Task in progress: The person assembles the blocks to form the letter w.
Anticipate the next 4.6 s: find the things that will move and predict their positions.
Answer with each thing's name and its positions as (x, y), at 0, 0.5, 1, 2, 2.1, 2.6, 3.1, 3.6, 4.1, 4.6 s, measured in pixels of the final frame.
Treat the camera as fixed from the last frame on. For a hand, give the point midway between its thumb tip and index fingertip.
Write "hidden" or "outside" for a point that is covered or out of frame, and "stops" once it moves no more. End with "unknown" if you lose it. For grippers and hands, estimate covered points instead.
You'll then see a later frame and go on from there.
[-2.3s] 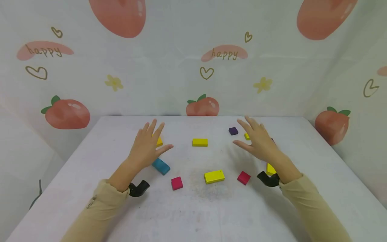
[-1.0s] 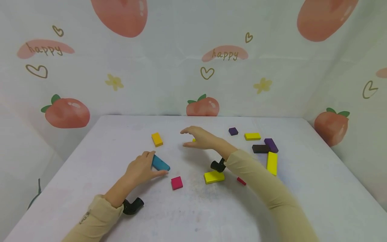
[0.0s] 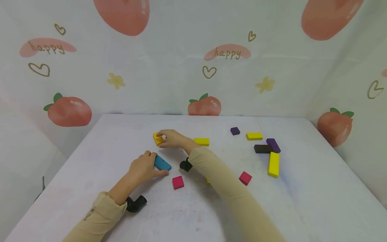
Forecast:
orange-yellow rectangular block: (158, 138) (158, 139) (158, 138) (158, 138) (158, 138) (158, 138) (159, 138) (159, 138) (163, 139) (166, 142)
long blue block: (161, 163) (161, 163) (161, 163) (160, 159) (160, 159) (166, 161) (171, 161) stops
left hand: (158, 168) (158, 168) (158, 167) (159, 161) (159, 161) (165, 162) (170, 163) (168, 164) stops

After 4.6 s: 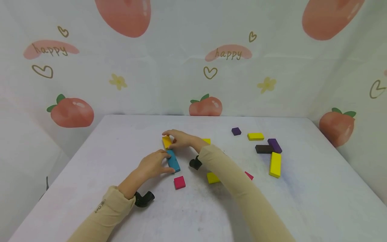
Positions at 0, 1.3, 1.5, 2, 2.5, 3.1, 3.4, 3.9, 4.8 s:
right hand: (163, 141) (164, 142) (167, 142) (178, 154) (181, 175) (180, 186) (179, 185) (180, 185) (185, 179)

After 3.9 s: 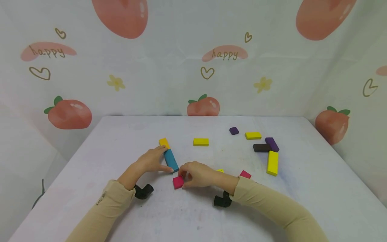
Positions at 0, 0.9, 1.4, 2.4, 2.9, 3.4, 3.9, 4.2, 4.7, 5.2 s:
red square block: (178, 182) (183, 177) (185, 176) (183, 173) stops
right hand: (178, 184) (183, 179) (185, 177) (183, 175) (183, 175) (186, 172) (198, 167) (208, 168) (213, 176) (214, 178)

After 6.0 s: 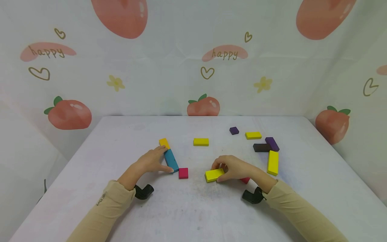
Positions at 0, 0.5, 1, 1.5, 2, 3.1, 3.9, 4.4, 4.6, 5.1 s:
yellow rectangular block: (215, 175) (212, 170) (209, 164) (205, 161) (201, 158) (197, 156) (196, 158) stops
right hand: (213, 177) (211, 172) (208, 166) (204, 162) (200, 160) (192, 157) (191, 156) (189, 157) stops

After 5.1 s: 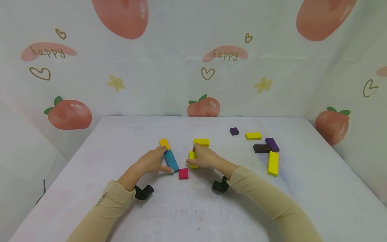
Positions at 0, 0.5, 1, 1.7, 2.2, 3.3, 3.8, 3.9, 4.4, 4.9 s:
right hand: (188, 158) (190, 159) (190, 161) (191, 162) (191, 163) (191, 163) (198, 149) (199, 147) (201, 142) (201, 142)

